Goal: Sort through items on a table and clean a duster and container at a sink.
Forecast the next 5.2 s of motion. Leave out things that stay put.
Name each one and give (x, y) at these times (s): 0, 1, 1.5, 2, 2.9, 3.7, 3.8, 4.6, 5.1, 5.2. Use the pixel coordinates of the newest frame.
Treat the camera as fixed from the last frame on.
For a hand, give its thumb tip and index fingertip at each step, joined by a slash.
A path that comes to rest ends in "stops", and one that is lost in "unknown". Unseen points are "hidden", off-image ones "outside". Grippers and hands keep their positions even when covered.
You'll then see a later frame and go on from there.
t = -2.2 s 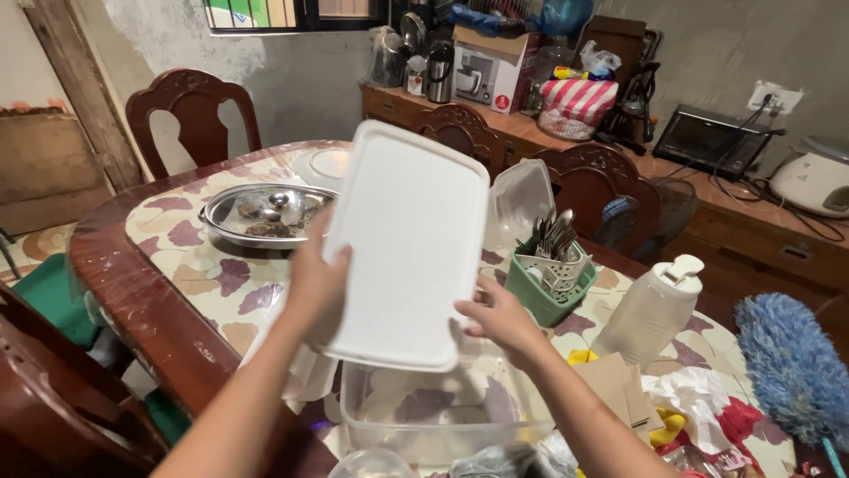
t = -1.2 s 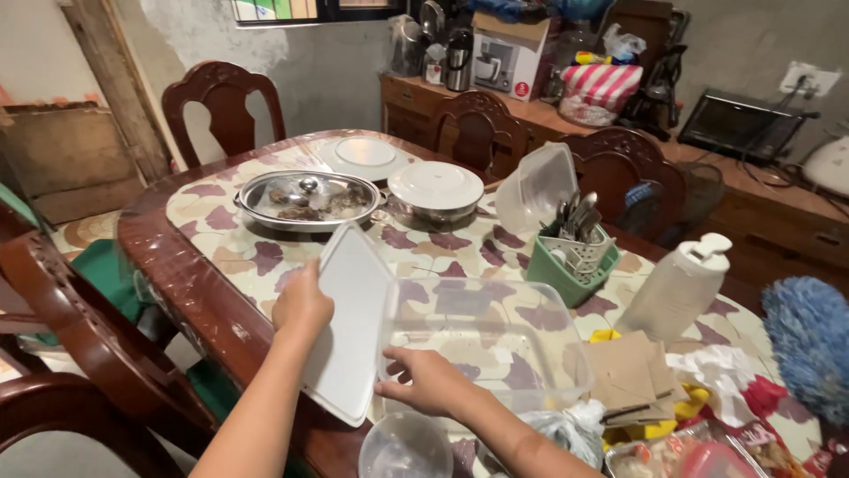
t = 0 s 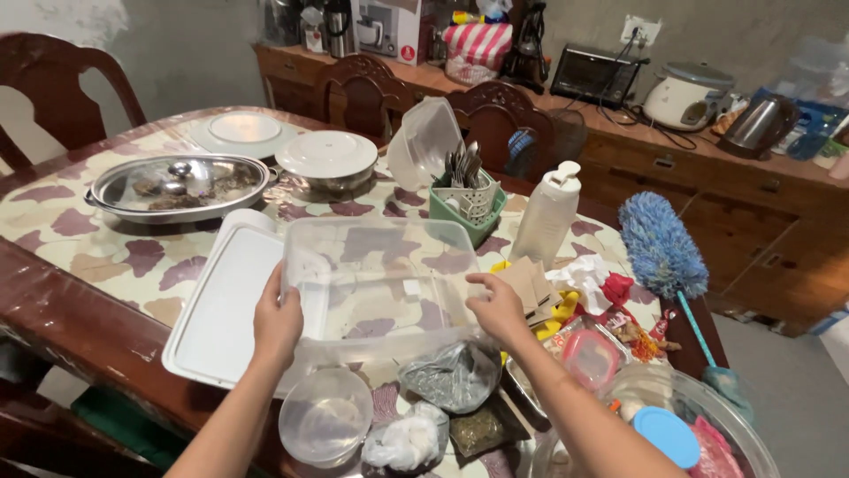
clear rectangular plastic container: (382, 292) (388, 263) (389, 272) (320, 260) (364, 288) (336, 294) stops
small beige scrap: hidden (319, 355) (304, 346) (410, 337) hidden hidden hidden hidden hidden hidden
left hand: (294, 291)/(285, 262) (275, 314)/(250, 270) (275, 353)/(246, 304) (238, 320)/(213, 280) (274, 296)/(257, 276) (581, 272)/(547, 229) (626, 268)/(595, 229) (701, 294)/(676, 279) (671, 303)/(654, 291) (681, 306)/(662, 293)
right hand: (470, 301)/(468, 279) (400, 325)/(386, 304) (334, 367)/(318, 352) (426, 356)/(423, 349) (440, 330)/(433, 306) (608, 259)/(597, 243) (664, 256)/(652, 241) (724, 292)/(719, 286) (675, 313)/(665, 303) (682, 313)/(674, 299)

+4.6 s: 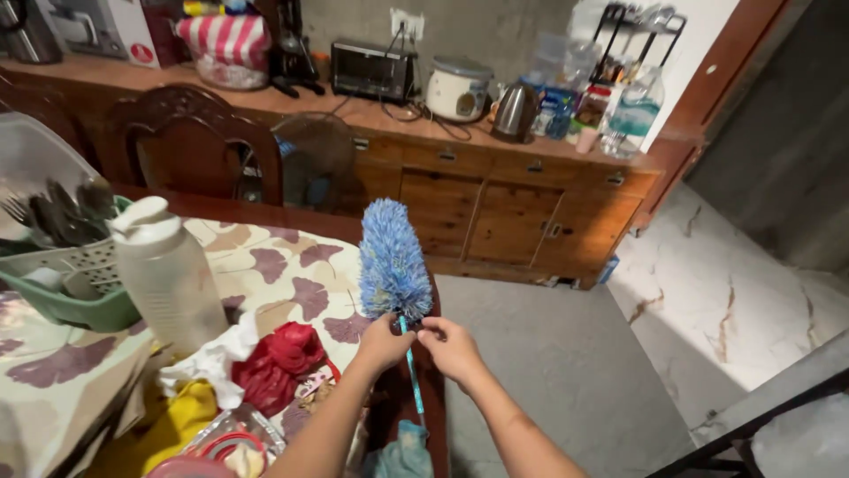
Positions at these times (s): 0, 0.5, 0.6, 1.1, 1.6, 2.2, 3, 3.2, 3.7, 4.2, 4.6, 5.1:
blue fluffy duster: (394, 263) (392, 261) (393, 259) (380, 177) outside outside outside outside hidden hidden hidden hidden
left hand: (412, 333)/(394, 315) (409, 337)/(396, 324) (416, 340)/(402, 324) (416, 302)/(413, 277) (84, 278)/(107, 273) outside outside unknown
right hand: (422, 332)/(424, 321) (410, 350)/(404, 338) (414, 351)/(408, 333) (413, 313)/(409, 288) (102, 356)/(112, 316) outside outside outside unknown

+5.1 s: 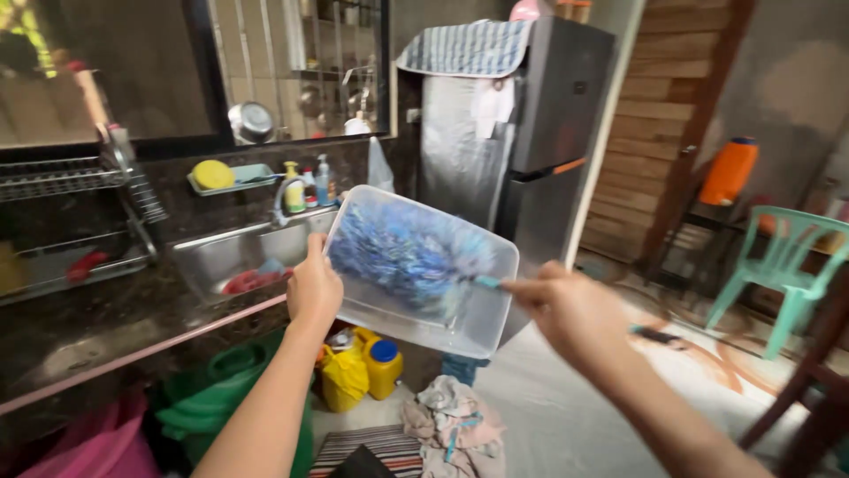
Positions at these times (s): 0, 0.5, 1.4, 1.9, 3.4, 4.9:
clear rectangular plastic container: (419, 272) (340, 253) (276, 246) (278, 272) (272, 256) (268, 251)
blue fluffy duster: (411, 255) (342, 214) (300, 183) (299, 193) (282, 215) (303, 218)
left hand: (327, 260)/(324, 241) (263, 231)/(262, 211) (238, 173)/(245, 162) (255, 182)/(267, 176) (253, 189)/(265, 175) (251, 190)/(264, 180)
right hand: (519, 308)/(510, 291) (430, 234)/(420, 227) (356, 216)/(349, 207) (359, 219)/(345, 210) (338, 240)/(327, 230) (359, 248)/(347, 239)

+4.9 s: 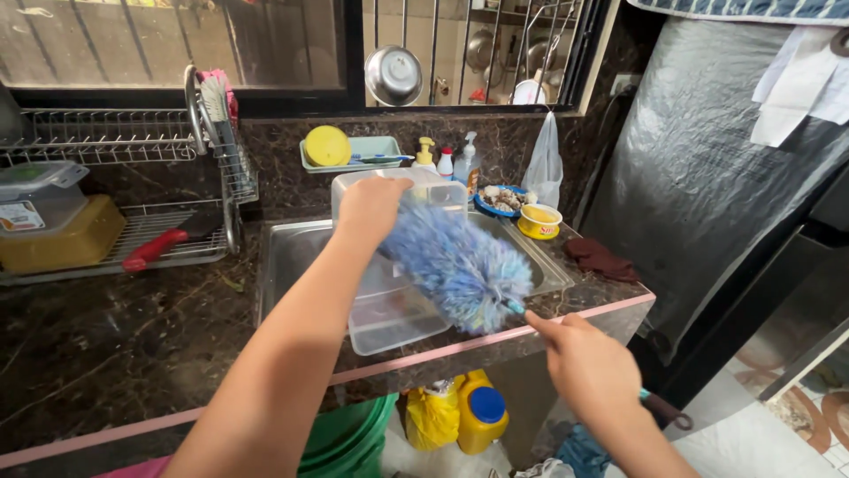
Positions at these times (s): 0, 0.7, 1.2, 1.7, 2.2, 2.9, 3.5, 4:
clear rectangular plastic container: (398, 259) (376, 266) (375, 208) (453, 209) (513, 190) (529, 193) (510, 199) (511, 196)
blue fluffy duster: (458, 266) (442, 270) (455, 279) (501, 265) (529, 274) (532, 251) (544, 234) (523, 238)
left hand: (388, 199)/(409, 184) (380, 205)/(394, 193) (377, 197)/(390, 186) (441, 203)/(456, 191) (502, 193)/(517, 185) (512, 201)/(528, 194) stops
right hand: (546, 348)/(525, 320) (537, 334)/(521, 310) (537, 324)/(520, 307) (572, 312)/(560, 300) (600, 321)/(588, 306) (583, 290)/(571, 280) (607, 261)/(589, 249) (574, 228)/(566, 231)

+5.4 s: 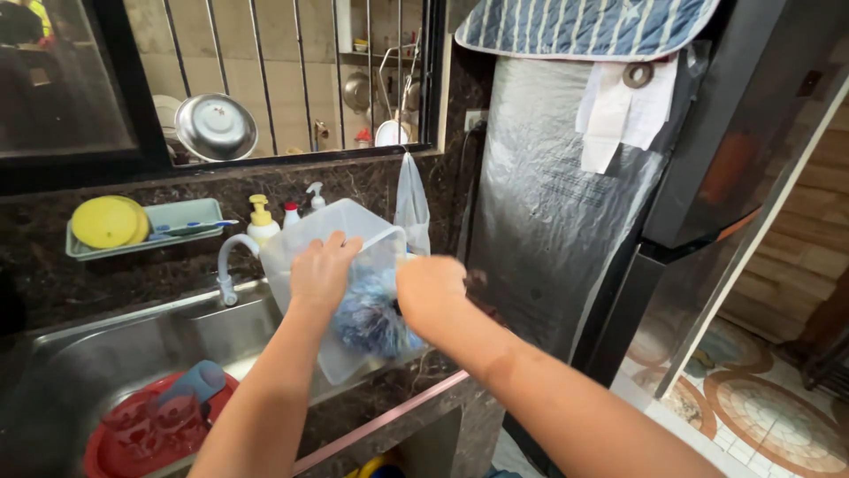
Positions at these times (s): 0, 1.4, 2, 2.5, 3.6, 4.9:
clear rectangular plastic container: (334, 281) (323, 287) (320, 282) (298, 280) (294, 273) (282, 281)
blue fluffy duster: (375, 316) (375, 318) (400, 329) (380, 335) (374, 298) (368, 359)
left hand: (340, 259)/(353, 249) (332, 267)/(346, 259) (322, 271)/(336, 260) (309, 266)/(319, 257) (278, 264)/(281, 244) (287, 275)/(301, 266)
right hand: (416, 294)/(418, 290) (434, 282)/(432, 282) (482, 296)/(463, 295) (473, 318)/(462, 309) (451, 321)/(445, 318) (468, 357)/(454, 346)

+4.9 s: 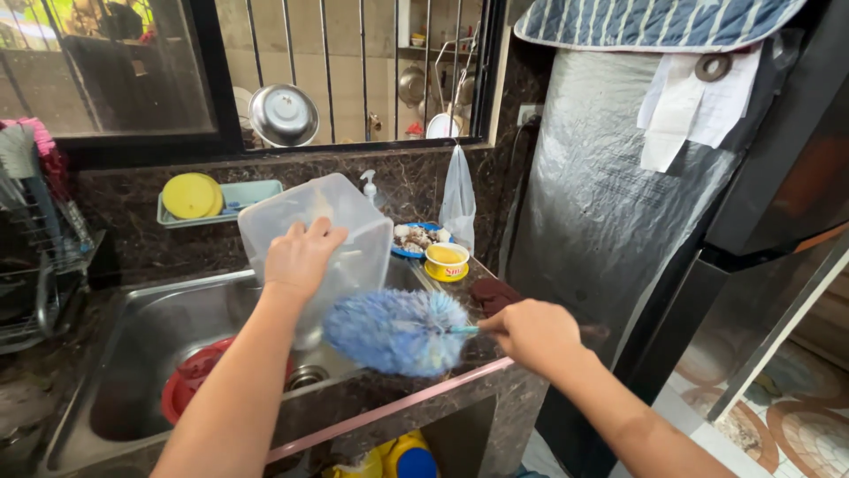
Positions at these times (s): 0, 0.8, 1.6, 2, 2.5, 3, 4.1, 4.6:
clear rectangular plastic container: (318, 252) (294, 227) (551, 321) (729, 443) hidden hidden hidden hidden
blue fluffy duster: (395, 332) (442, 270) (573, 180) outside hidden hidden hidden hidden
left hand: (323, 247)/(337, 239) (294, 209)/(303, 185) (481, 264)/(459, 242) (605, 371)/(589, 324) outside unknown
right hand: (494, 338)/(481, 327) (536, 333)/(530, 316) (627, 351)/(626, 323) outside unknown

